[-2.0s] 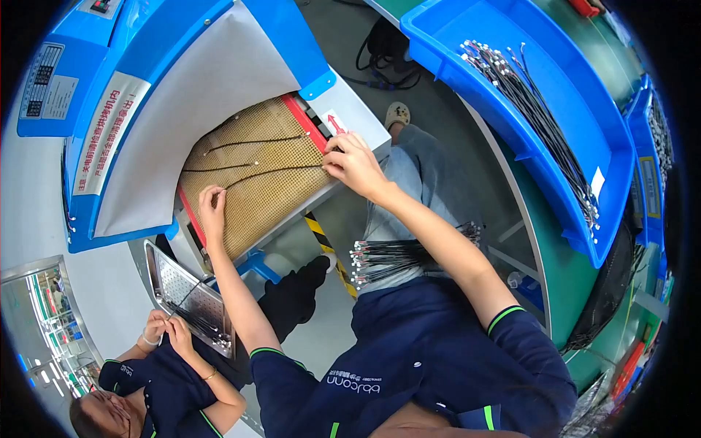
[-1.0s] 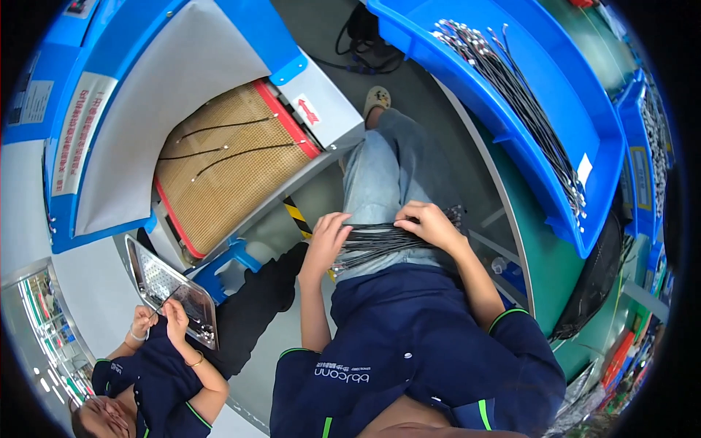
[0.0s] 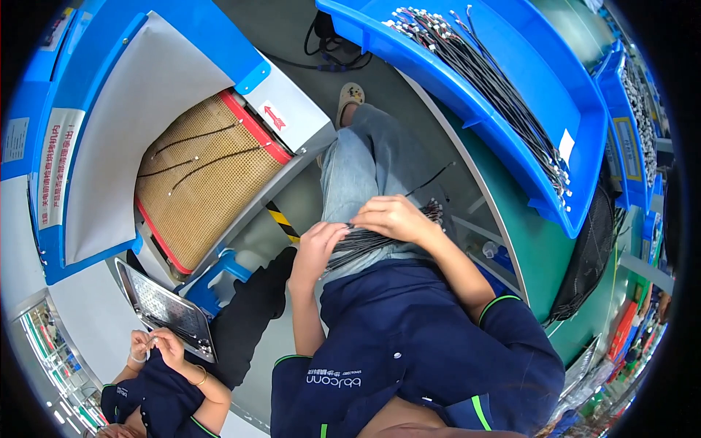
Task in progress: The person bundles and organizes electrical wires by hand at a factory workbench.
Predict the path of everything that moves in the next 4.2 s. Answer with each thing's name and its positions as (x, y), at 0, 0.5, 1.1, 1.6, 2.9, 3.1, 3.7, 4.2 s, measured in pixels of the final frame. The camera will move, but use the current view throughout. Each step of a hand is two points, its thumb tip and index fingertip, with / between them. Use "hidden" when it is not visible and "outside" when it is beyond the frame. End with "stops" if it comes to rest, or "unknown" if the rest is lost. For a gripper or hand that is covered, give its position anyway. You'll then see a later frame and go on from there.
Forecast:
black wire with white connectors: (403, 197) (408, 197) (408, 206) (396, 205) (339, 206) (340, 206) (336, 211) (334, 212)
left hand: (344, 231)/(342, 226) (351, 230)/(348, 227) (351, 227)/(348, 221) (350, 228)/(350, 224) (281, 237)/(278, 236) (278, 240)/(276, 237) (272, 245)/(269, 243) (270, 247)/(266, 245)
right hand: (362, 227)/(355, 221) (368, 230)/(362, 222) (368, 228)/(364, 223) (377, 219)/(374, 214) (419, 191)/(418, 183) (422, 190)/(421, 182) (428, 194)/(422, 185) (419, 193)/(420, 186)

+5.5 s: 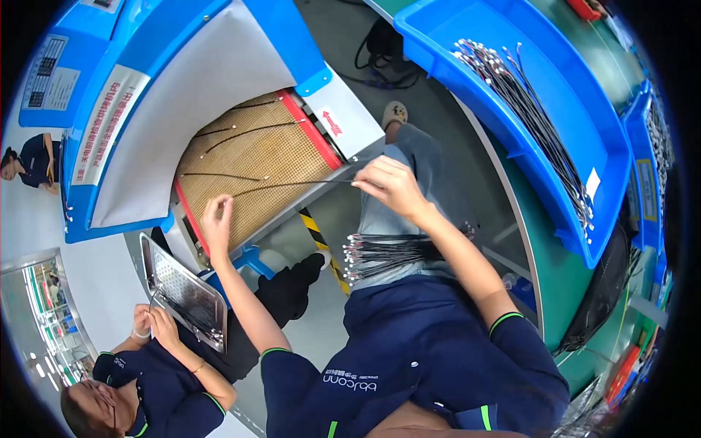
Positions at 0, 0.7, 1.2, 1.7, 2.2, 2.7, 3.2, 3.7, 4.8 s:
black wire with white connectors: (290, 183) (253, 155) (286, 146) stops
black wire with white connectors: hidden hidden hidden (410, 234) (429, 224) (449, 218) (462, 217) stops
left hand: (231, 201)/(228, 199) (203, 164)/(200, 156) (323, 223)/(323, 212) (360, 244)/(361, 240) (375, 238)/(377, 229) (394, 239)/(393, 234) (407, 235)/(408, 230) stops
right hand: (360, 186)/(364, 178) (314, 161)/(316, 152) (407, 237)/(412, 232) (431, 236)/(431, 229) (431, 227)/(426, 222) (427, 231)/(420, 224) (422, 235)/(420, 230) (426, 234)/(425, 229) (427, 233)/(425, 227)

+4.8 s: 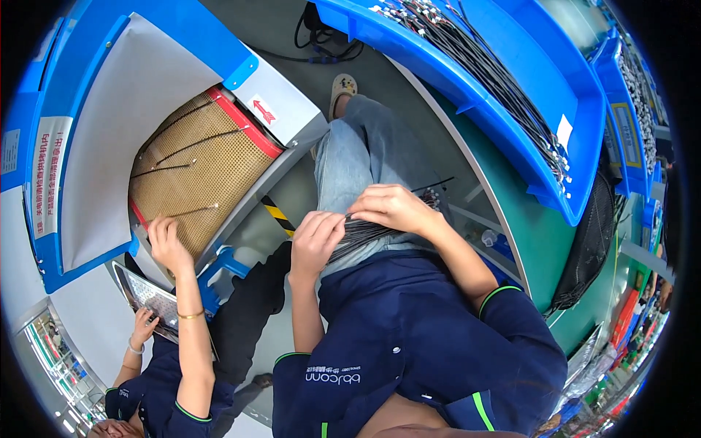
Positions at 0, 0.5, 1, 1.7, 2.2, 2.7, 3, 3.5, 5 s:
black wire with white connectors: (400, 195) (368, 197) (340, 197) (328, 207) (309, 211) (210, 176) (190, 163) (197, 150) (197, 150)
left hand: (340, 220)/(339, 215) (320, 222)/(319, 218) (272, 233)/(270, 230) (256, 239)/(252, 236) (232, 240)/(227, 237) (144, 209)/(142, 207) (133, 189)/(131, 187) (140, 199)/(136, 190) (330, 223)/(326, 218)
right hand: (358, 215)/(355, 208) (377, 201)/(371, 193) (407, 176)/(407, 169) (400, 187)/(400, 182) (374, 196)/(376, 190) (240, 174)/(238, 167) (207, 156)/(205, 150) (294, 197)/(295, 191) (347, 221)/(338, 212)

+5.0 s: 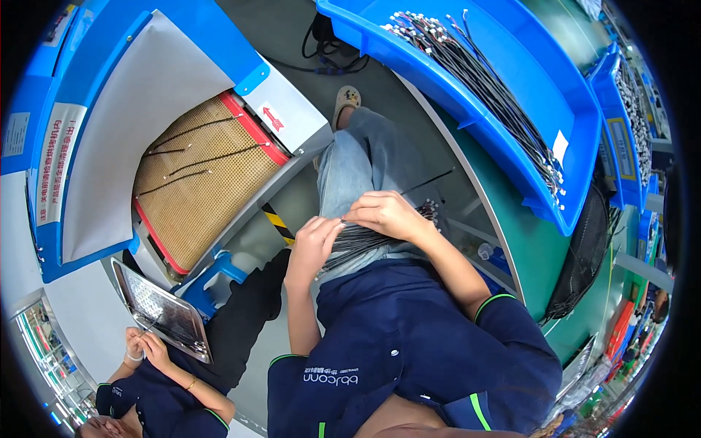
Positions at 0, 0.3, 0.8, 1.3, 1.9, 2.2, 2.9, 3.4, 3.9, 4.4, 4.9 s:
black wire with white connectors: (400, 195) (399, 199) (396, 200) (352, 204) (337, 205) (333, 208) (324, 212) (243, 175) (213, 165) (204, 152) (204, 152)
left hand: (340, 226)/(337, 220) (341, 226)/(338, 220) (340, 225)/(339, 220) (309, 226)/(306, 222) unknown
right hand: (356, 223)/(349, 215) (357, 223)/(354, 216) (363, 218)/(361, 211) (396, 199)/(396, 193) (417, 186)/(416, 180) (415, 188)/(414, 184) (402, 196)/(401, 193) (289, 172)/(291, 166) (236, 159)/(236, 150) (344, 225)/(346, 219) (314, 246)/(316, 239)

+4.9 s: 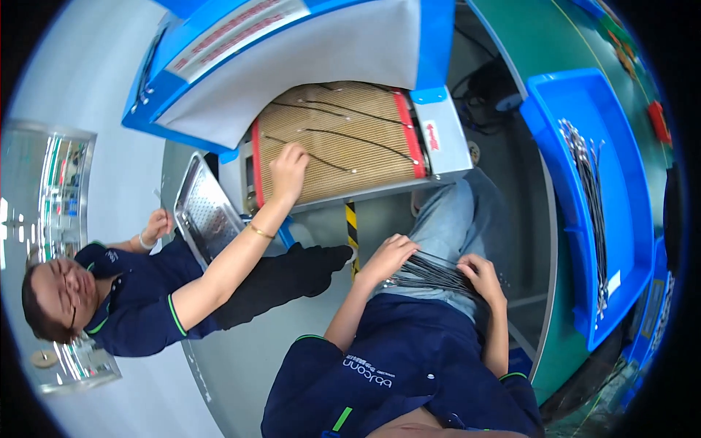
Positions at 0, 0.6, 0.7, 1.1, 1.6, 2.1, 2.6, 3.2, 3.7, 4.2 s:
black wire with white connectors: hidden (454, 252) (460, 255) (483, 259) (483, 263) (479, 262) (466, 255) (431, 239) (427, 240) (417, 234)
left hand: (415, 251)/(417, 246) (419, 263)/(419, 255) (425, 261)/(424, 253) (453, 261)/(452, 254) (458, 258)/(459, 252) (461, 255)/(462, 251) (454, 247)/(456, 244) (412, 233)/(414, 230) (410, 236)/(410, 232) (396, 224)/(396, 220)
right hand: (460, 266)/(462, 262) (435, 262)/(436, 257) (444, 259)/(444, 253) (464, 259)/(464, 252) (468, 261)/(469, 256) (478, 257)/(479, 252) (489, 253)/(491, 248) (520, 247)/(521, 242) (520, 250)/(521, 247) (508, 248)/(512, 246)

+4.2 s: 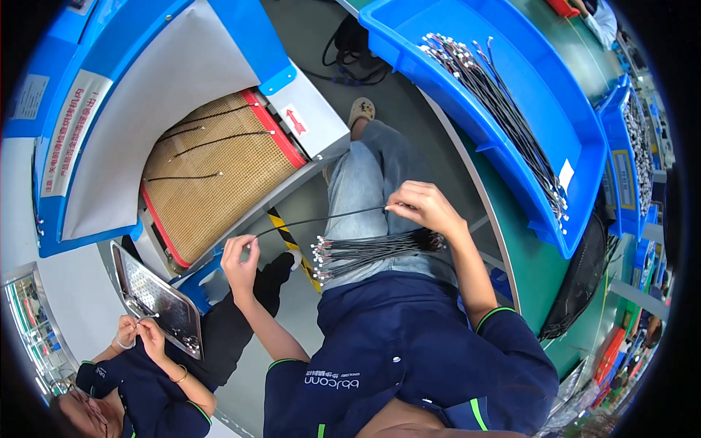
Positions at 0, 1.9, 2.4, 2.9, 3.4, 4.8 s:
black wire with white connectors: (320, 218) (220, 145) stops
black wire with white connectors: hidden hidden hidden (363, 191) (305, 207) (338, 198)
bundle of black wires: (378, 247) (374, 252) (368, 229) stops
left hand: (253, 239)/(250, 236) (354, 304)/(342, 269) (334, 236)/(321, 200) (316, 209)/(313, 199) (274, 220)/(283, 217) (304, 210)/(304, 201)
right hand: (388, 209)/(393, 204) (397, 296)/(388, 275) (380, 217)/(384, 209) (380, 191)/(381, 186) (299, 208)/(290, 200) (315, 198)/(310, 189)

